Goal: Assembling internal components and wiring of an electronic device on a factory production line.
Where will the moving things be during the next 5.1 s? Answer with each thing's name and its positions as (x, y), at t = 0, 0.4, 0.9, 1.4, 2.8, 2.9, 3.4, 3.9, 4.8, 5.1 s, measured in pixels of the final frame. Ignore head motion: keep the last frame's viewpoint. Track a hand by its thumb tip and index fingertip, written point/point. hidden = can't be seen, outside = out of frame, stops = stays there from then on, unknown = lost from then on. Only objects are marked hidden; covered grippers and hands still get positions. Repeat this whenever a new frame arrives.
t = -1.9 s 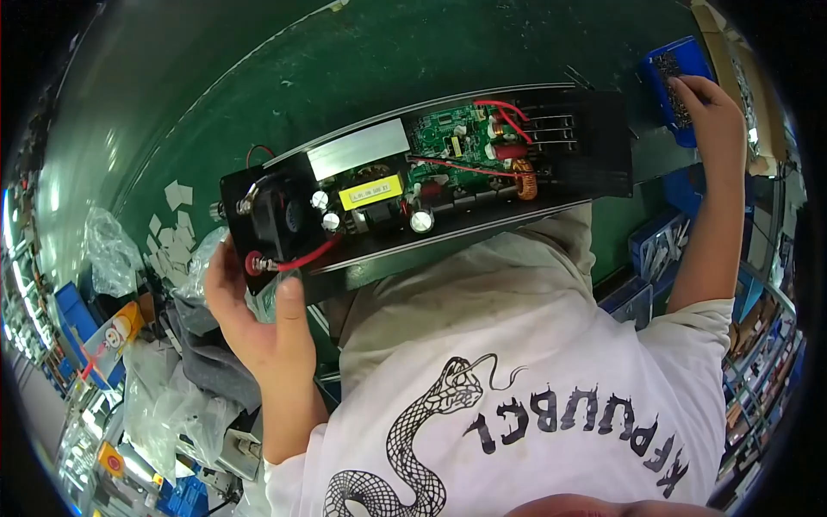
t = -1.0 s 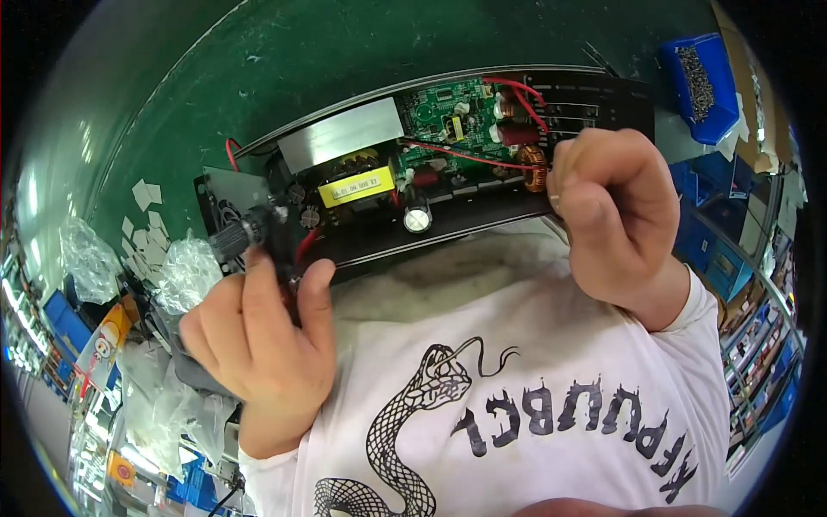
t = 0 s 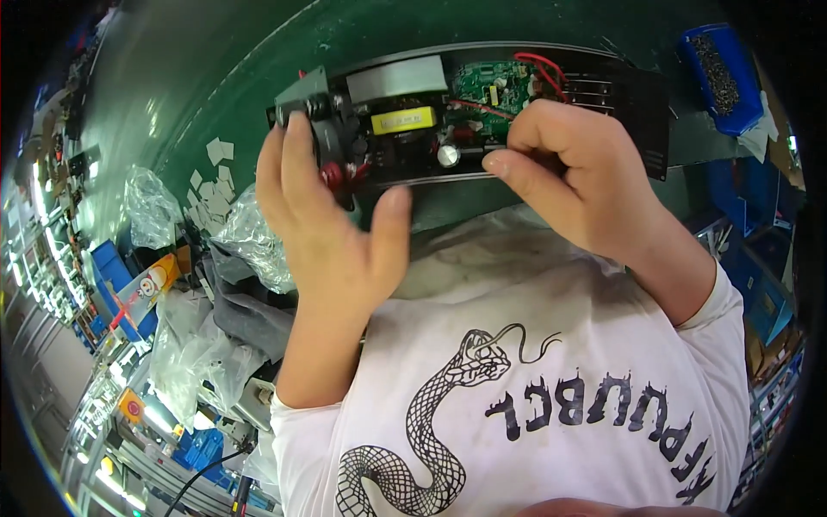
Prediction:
black open inverter chassis with circuit board: (452, 116) (436, 118) (444, 128) (471, 142) (459, 120) (459, 120) (459, 120) (459, 120) (455, 118) (456, 113)
left hand: (399, 186)/(287, 118) (261, 99)/(279, 88) (306, 122)/(297, 120) (292, 137)/(293, 124) (438, 296)/(443, 274) (493, 321)/(516, 293) (494, 301)/(509, 289) (481, 204)/(498, 198) (476, 177)/(492, 173) (476, 172)/(489, 169)
right hand: (496, 163)/(525, 164) (490, 164)/(519, 161) (495, 152)/(519, 156) (600, 147)/(604, 133) (529, 281)/(555, 266) (503, 314)/(528, 297) (500, 306)/(519, 302) (533, 176)/(530, 162) (515, 173)/(517, 154) (514, 168)/(518, 156)

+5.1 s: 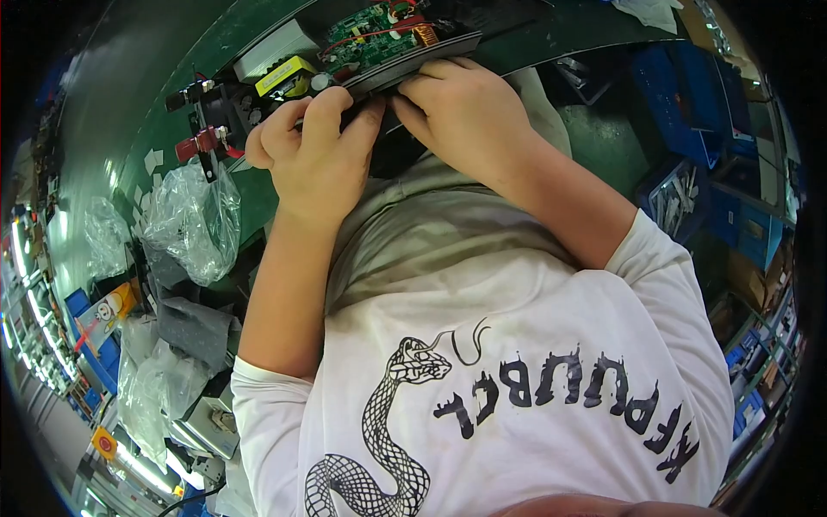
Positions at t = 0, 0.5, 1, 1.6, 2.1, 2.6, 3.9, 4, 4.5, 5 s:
black open inverter chassis with circuit board: (326, 62) (325, 62) (323, 65) (334, 57) (335, 54) (334, 65) (332, 46) (332, 45) (323, 52) (296, 73)
left hand: (363, 115)/(373, 107) (361, 112)/(371, 107) (362, 105)/(358, 94) (364, 98)/(341, 78) (364, 102)/(346, 84) (358, 136)/(357, 108) (366, 82)/(371, 76) (366, 90)/(367, 83) (370, 83)/(373, 84) (188, 235)/(183, 229)
right hand: (403, 104)/(405, 93) (427, 96)/(435, 92) (425, 94)/(420, 85) (415, 94)/(407, 82) (426, 75)/(432, 45) (444, 90)/(429, 54) (419, 47)/(412, 49) (424, 57)/(420, 61) (418, 55)/(412, 46) (449, 143)/(423, 128)

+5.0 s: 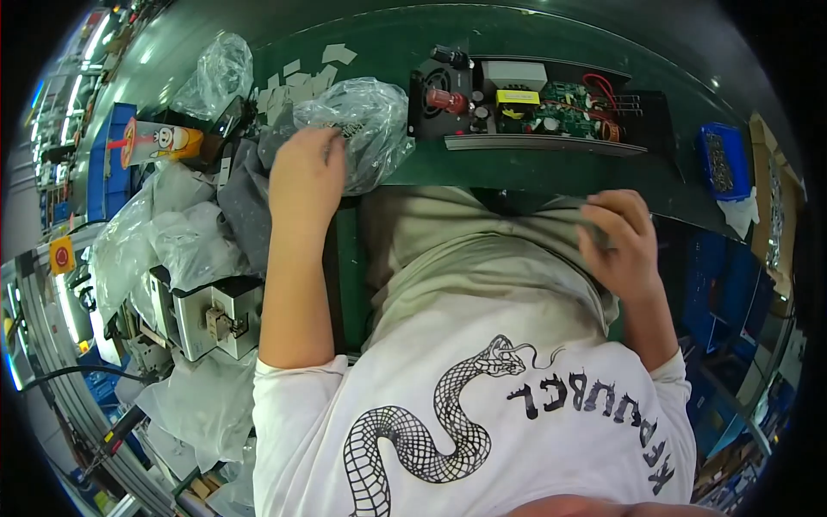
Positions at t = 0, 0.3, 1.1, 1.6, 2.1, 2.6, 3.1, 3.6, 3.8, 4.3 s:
left hand: (335, 138)/(331, 130) (341, 142)/(337, 140) (480, 208)/(489, 206) (347, 137)/(345, 123) (336, 143)/(335, 135) (317, 138)/(313, 129) (487, 243)/(474, 212) (488, 213)/(476, 198) (487, 206)/(474, 194) (474, 191)/(460, 189)
right hand: (584, 228)/(586, 210) (564, 236)/(562, 223) (497, 231)/(492, 212) (641, 156)/(645, 145) (635, 168)/(640, 157) (643, 179)/(646, 167) (498, 260)/(489, 237) (503, 233)/(503, 219) (503, 223)/(499, 208) (512, 165)/(513, 157)

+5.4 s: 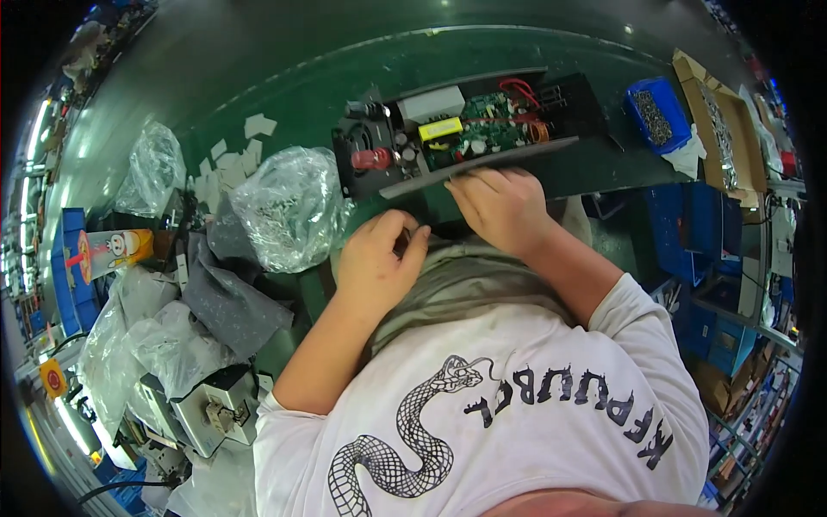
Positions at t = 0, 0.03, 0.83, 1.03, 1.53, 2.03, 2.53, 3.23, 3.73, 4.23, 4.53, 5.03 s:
black open inverter chassis with circuit board: (468, 129) (468, 129) (469, 121) (467, 119) (428, 60) outside stops
left hand: (424, 233)/(409, 234) (423, 234)/(409, 236) (432, 236)/(418, 235) (433, 235)/(420, 233) (433, 224)/(420, 228) (438, 217)/(424, 222) (434, 217)/(421, 225) (421, 219)/(411, 226) (421, 221)/(410, 227) (422, 218)/(416, 219) (455, 181)/(473, 187) (448, 194)/(458, 203)
right hand: (455, 192)/(458, 190) (455, 192)/(458, 191) (454, 176)/(451, 155) (453, 174)/(455, 159) (428, 115)/(428, 99) outside (625, 55)/(624, 54) (649, 112)/(652, 114) (648, 116)/(655, 118) (633, 109)/(631, 107) (488, 190)/(492, 185) (474, 214)/(478, 209)

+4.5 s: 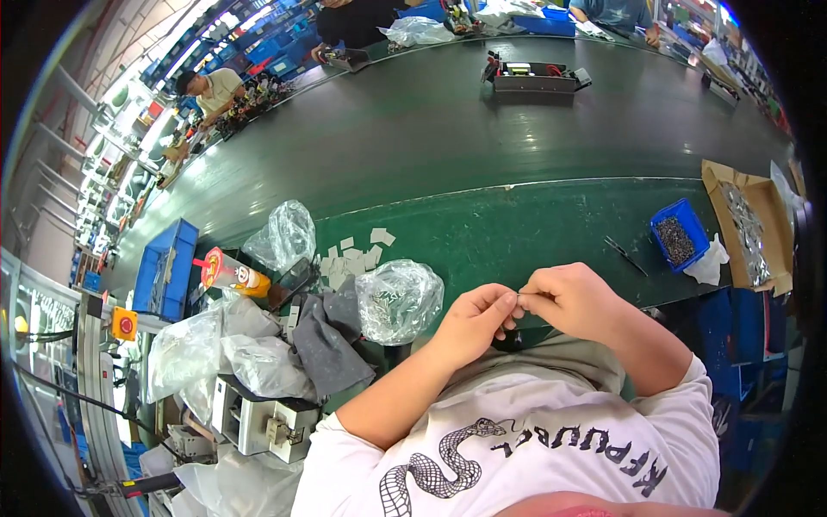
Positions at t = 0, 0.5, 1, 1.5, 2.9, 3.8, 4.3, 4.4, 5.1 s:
left hand: (507, 296)/(520, 301) (502, 304)/(508, 311) (502, 315)/(507, 319) (509, 317)/(512, 323) (493, 309)/(483, 307) stops
right hand: (526, 302)/(531, 299) (516, 317)/(519, 315) (518, 325)/(523, 317) (521, 331)/(524, 323) (596, 233)/(594, 226) (583, 249)/(582, 246) stops

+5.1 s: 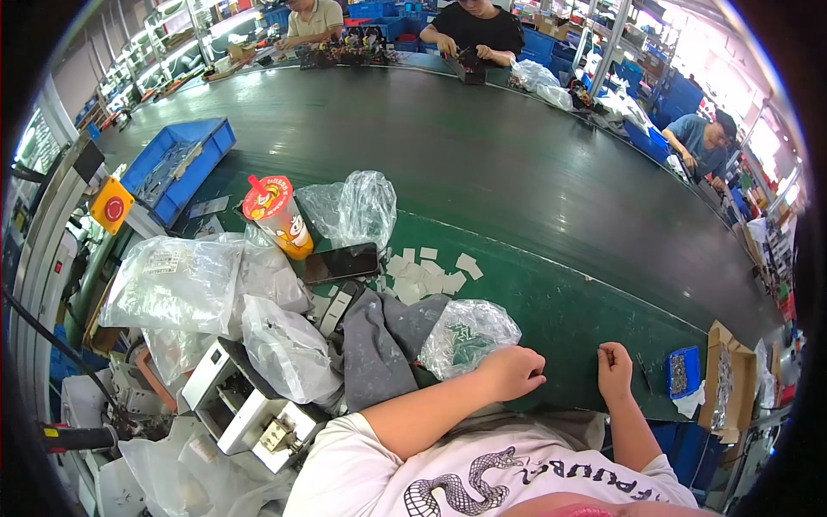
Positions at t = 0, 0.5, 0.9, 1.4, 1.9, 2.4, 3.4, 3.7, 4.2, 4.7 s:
black open inverter chassis with circuit board: (469, 66) (469, 66) (469, 66) (469, 66) (458, 191) (474, 193) (524, 315) (530, 322) (531, 323) (536, 328)
left hand: (540, 381)/(530, 375) (540, 380)/(530, 375) (508, 174)/(489, 139) (431, 180)/(425, 166) (444, 184)/(455, 169) (497, 212)/(489, 199) (524, 327)/(561, 299) (526, 334)/(562, 305) (532, 324)/(563, 302) (535, 307)/(516, 282)
right hand: (604, 350)/(604, 347) (600, 348)/(600, 346) (597, 349)/(597, 346) (597, 349)/(597, 346) (595, 357)/(596, 353) (588, 354)/(589, 351) (624, 382)/(628, 378) (587, 337)/(592, 331) (576, 343)/(577, 336) (577, 362)/(578, 353)

